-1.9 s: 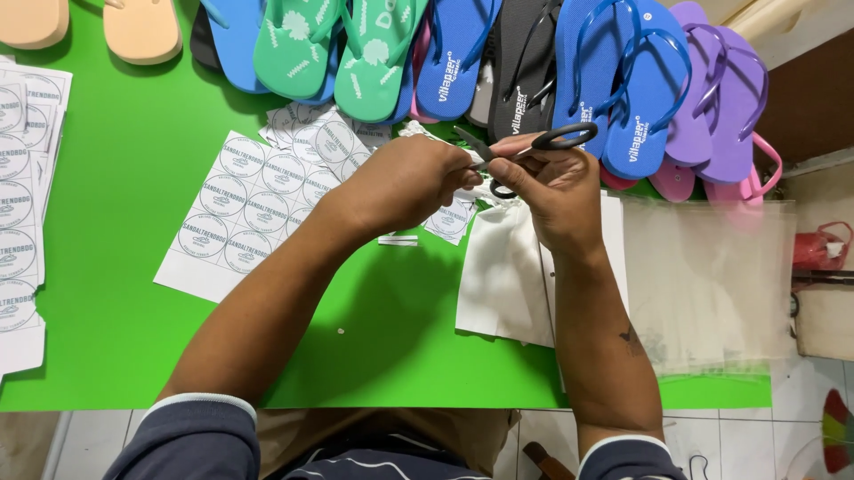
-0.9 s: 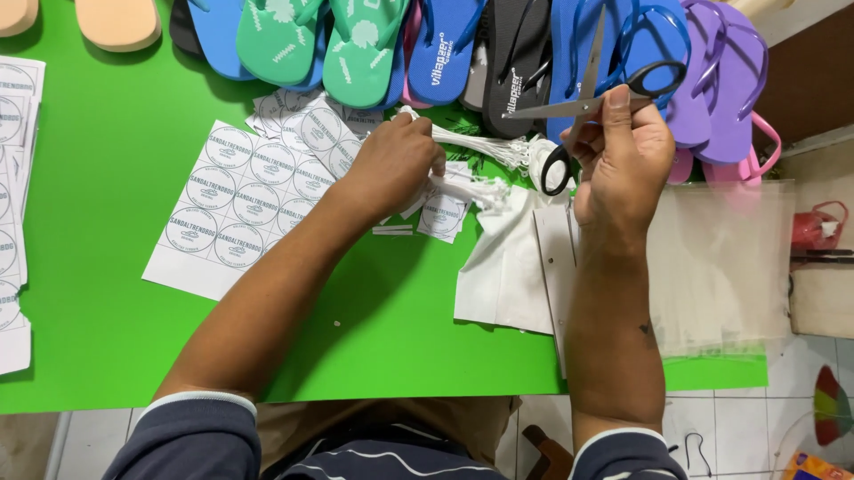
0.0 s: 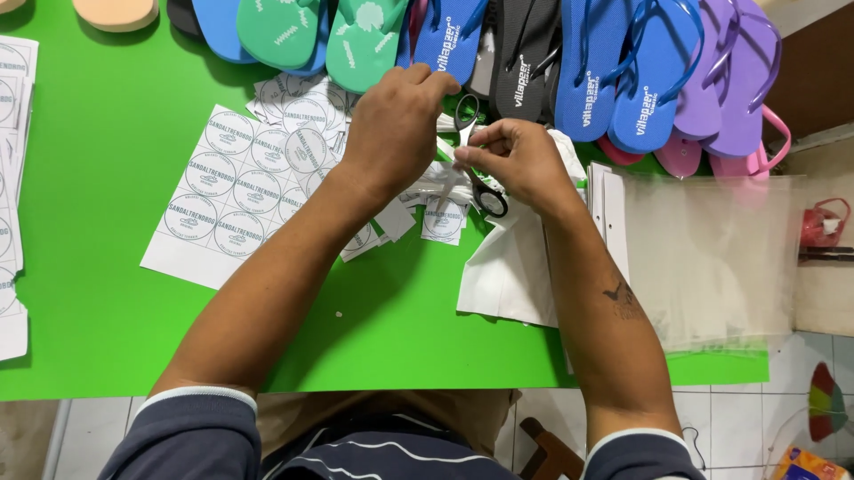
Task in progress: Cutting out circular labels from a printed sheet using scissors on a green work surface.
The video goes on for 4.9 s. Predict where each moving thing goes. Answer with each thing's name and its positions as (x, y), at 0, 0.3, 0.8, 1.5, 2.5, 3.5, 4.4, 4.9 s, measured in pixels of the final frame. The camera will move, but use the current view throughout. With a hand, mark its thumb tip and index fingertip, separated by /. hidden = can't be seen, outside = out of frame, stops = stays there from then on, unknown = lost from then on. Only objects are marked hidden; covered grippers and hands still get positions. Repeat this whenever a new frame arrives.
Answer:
black-handled scissors: (467, 157) (462, 165) (482, 140) (443, 175) (457, 173) (478, 198) (477, 211) (476, 211)
left hand: (413, 108)/(449, 88) (448, 91)/(490, 59) (432, 122)/(421, 114) (408, 186)/(401, 185) (417, 222)/(411, 212) (489, 143)/(484, 122) (478, 152)/(479, 114) (483, 138)/(473, 108)
right hand: (454, 155)/(466, 148) (460, 166)/(463, 169) (491, 150)/(485, 146) (471, 179)/(465, 167) (472, 182)/(464, 169) (468, 222)/(460, 189) (475, 218)/(464, 203) (477, 219)/(468, 204)

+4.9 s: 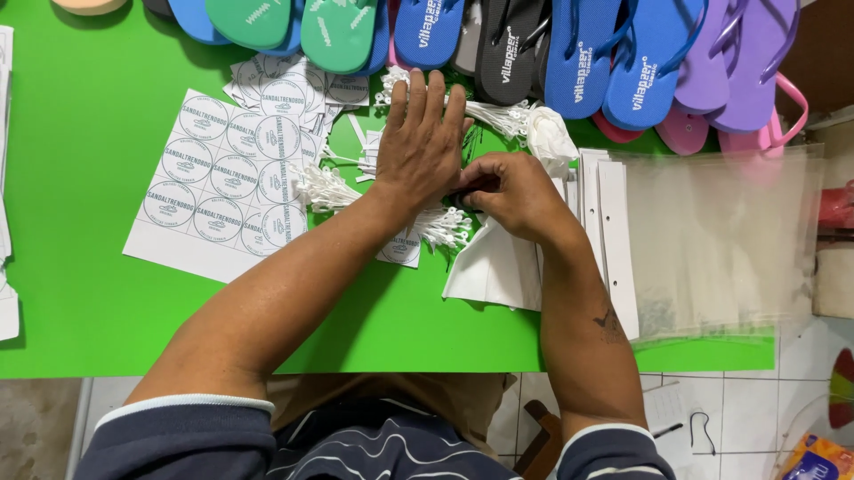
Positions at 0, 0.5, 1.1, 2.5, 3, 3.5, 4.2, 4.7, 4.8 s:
black-handled scissors: (460, 195) (462, 186) (430, 165) (534, 104) (532, 112) (429, 127) (449, 141) (450, 134) (451, 142)
bundle of white tag fasteners: (344, 197) (344, 197) (344, 197) (387, 212) (425, 105) (408, 121) stops
left hand: (466, 118)/(456, 87) (468, 117)/(452, 87) (314, 103)/(259, 27) (367, 204)/(365, 190) (431, 107)/(424, 82) (439, 137)/(447, 151) (435, 153)/(442, 146) (436, 153)/(449, 149) (430, 152)/(441, 148)
right hand: (462, 203)/(452, 188) (462, 202)/(454, 189) (473, 200)/(469, 181) (495, 117)/(495, 155) (498, 123)/(491, 163) (429, 180)/(444, 184) (448, 159)/(525, 103) (446, 174)/(452, 153) (447, 170)/(447, 160)

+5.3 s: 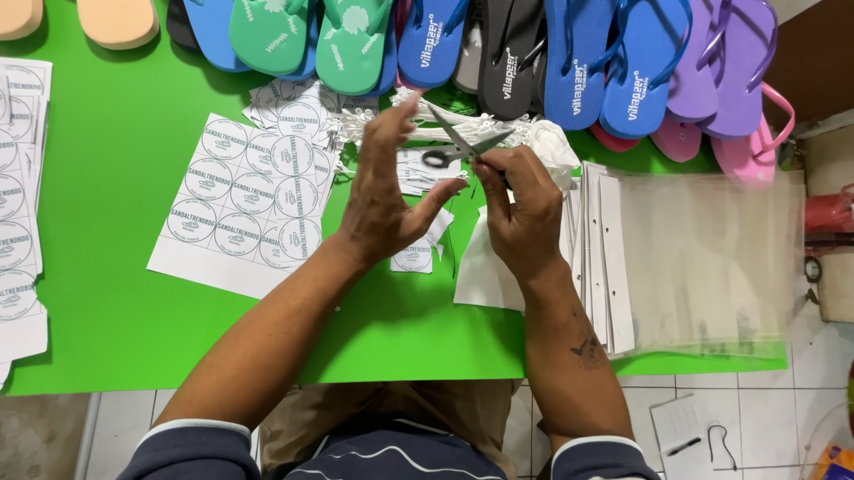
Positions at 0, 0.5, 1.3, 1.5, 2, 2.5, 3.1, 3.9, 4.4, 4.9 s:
black-handled scissors: (470, 153) (466, 158) (461, 163) (458, 163) (465, 160) (458, 159) (458, 157) (452, 130) (484, 125) (505, 126)
left hand: (463, 175)/(414, 98) (461, 170)/(427, 136) (447, 157)/(419, 157) (442, 153)/(413, 169) (447, 155)/(414, 176) (440, 160)/(414, 181) (438, 157)/(419, 178) (452, 173)/(455, 158) (410, 141)/(382, 156) (318, 195)/(255, 181)
right hand: (482, 165)/(476, 161) (478, 162)/(481, 149) (467, 164)/(476, 152) (463, 159)/(476, 152) (474, 162)/(486, 157) (471, 158)/(474, 158) (472, 159)/(472, 161) (457, 159)/(495, 144) (467, 162)/(487, 155) (486, 146)/(487, 149)

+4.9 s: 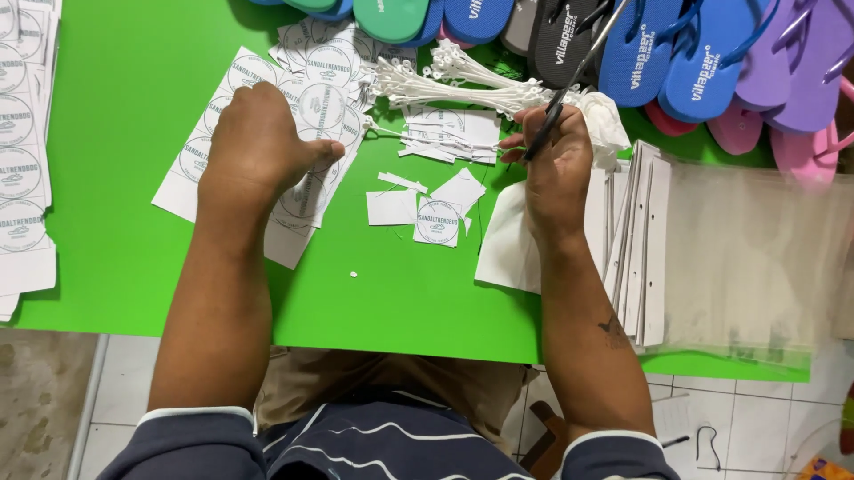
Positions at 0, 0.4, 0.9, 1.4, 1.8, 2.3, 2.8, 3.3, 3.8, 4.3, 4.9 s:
black-handled scissors: (560, 93) (562, 94) (585, 94) (591, 91) (609, 101) (576, 115) (553, 129) (586, 119) (470, 163) (463, 161) (461, 164)
strip of printed circular labels: (314, 149) (320, 127) (475, 171) (471, 91) (455, 97) (440, 85) (414, 70) (443, 98) (366, 39) (414, 85) (417, 87)
left hand: (344, 153)/(278, 132) (324, 112)/(287, 127) (463, 217)/(444, 206) (406, 61)/(402, 58) (465, 112)/(457, 123) (456, 104)/(449, 110) (437, 94)/(437, 98) (458, 106)/(461, 130) (386, 70)/(377, 49) (436, 118)/(432, 108) (439, 110)/(429, 94)
right hand: (536, 114)/(534, 119) (535, 117)/(534, 120) (512, 126)/(551, 115) (521, 121)/(555, 113) (544, 111)/(570, 113) (529, 123)/(534, 111) (502, 134)/(500, 169) (524, 122)/(524, 152) (467, 201)/(448, 221) (453, 198)/(444, 220) (449, 197)/(446, 221)

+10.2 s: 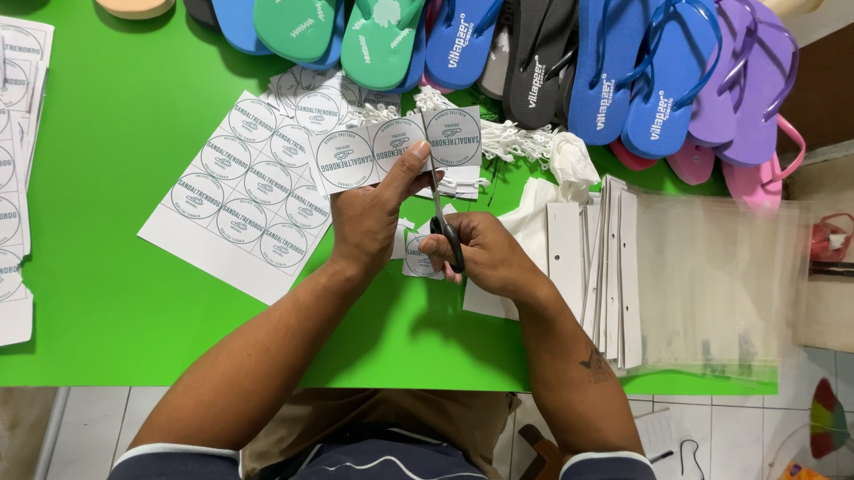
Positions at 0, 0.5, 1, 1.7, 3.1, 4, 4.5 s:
black-handled scissors: (436, 204) (468, 185) (553, 144) (534, 147) (540, 166) (515, 166) (489, 173)
strip of printed circular labels: (398, 147) (334, 109) (349, 147) (267, 154) stops
single square-cut circular label: hidden hidden (472, 177) (466, 184) (455, 170) (438, 131) (453, 101)
left hand: (429, 162)/(408, 144) (374, 111)/(361, 110) (388, 132)/(400, 150) (461, 172)/(446, 166) (462, 172)/(451, 182) (450, 131)/(440, 149) (460, 106)/(453, 118)
right hand: (420, 238)/(434, 262) (445, 223)/(440, 240) (489, 172)/(524, 164) (477, 177)/(514, 168) (471, 188)/(500, 161) (488, 194)/(454, 193) (461, 207)/(450, 221)

